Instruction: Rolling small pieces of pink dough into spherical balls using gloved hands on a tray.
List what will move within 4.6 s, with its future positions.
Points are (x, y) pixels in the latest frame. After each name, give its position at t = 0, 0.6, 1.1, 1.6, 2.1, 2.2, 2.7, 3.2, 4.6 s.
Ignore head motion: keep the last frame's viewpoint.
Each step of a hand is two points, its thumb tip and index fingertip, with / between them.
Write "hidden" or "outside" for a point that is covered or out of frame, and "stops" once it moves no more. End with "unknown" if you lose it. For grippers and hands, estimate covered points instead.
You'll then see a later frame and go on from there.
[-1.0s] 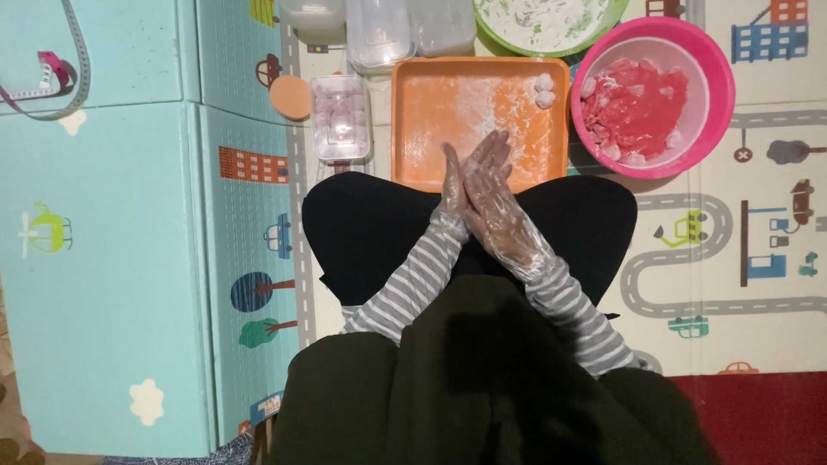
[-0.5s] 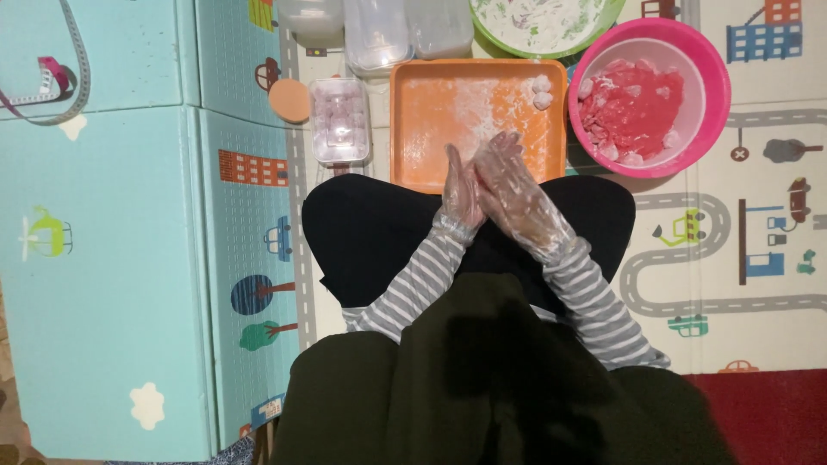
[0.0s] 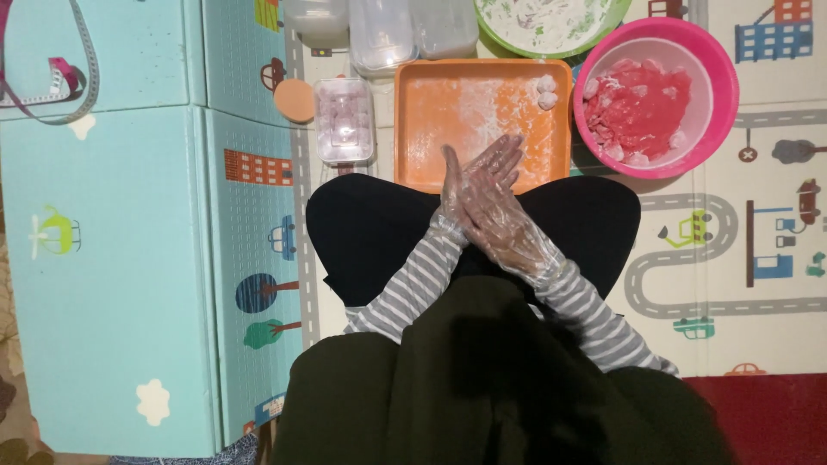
left hand: (440, 144)/(507, 135) (429, 146)/(500, 134) (439, 151)/(499, 139) (426, 152)/(497, 141) (446, 146)/(520, 144) (439, 151)/(512, 144) (422, 148)/(492, 135) (430, 148)/(508, 134) (432, 149)/(499, 139)
right hand: (463, 227)/(457, 198) (496, 220)/(502, 181) (468, 196)/(468, 164) (489, 229)/(493, 190) (476, 230)/(477, 191) (468, 228)/(468, 190) (491, 220)/(496, 181) (472, 247)/(472, 206) (510, 186)/(503, 147)

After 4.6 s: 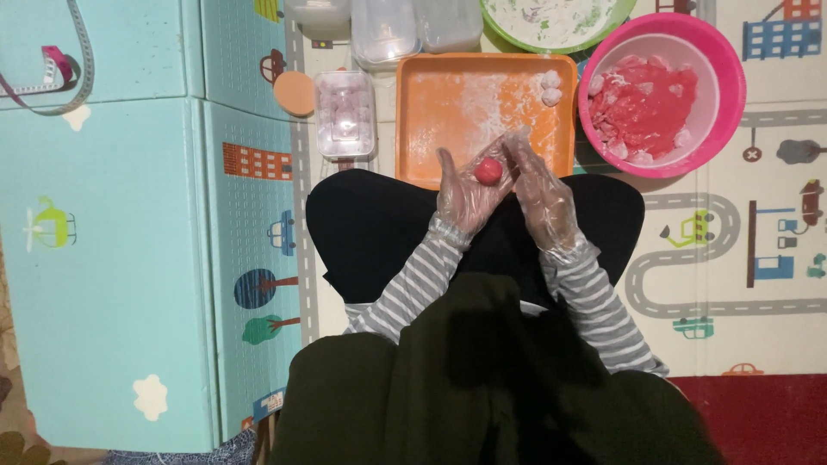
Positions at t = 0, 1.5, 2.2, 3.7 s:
small pink dough ball: (488, 171) (497, 180) hidden (509, 170)
left hand: (436, 143)/(504, 134) (432, 147)/(502, 135) (445, 142)/(513, 137) (457, 139)/(521, 138)
right hand: (515, 183)/(509, 143) (500, 213)/(503, 175) (486, 201)/(484, 174) (508, 183)/(512, 146)

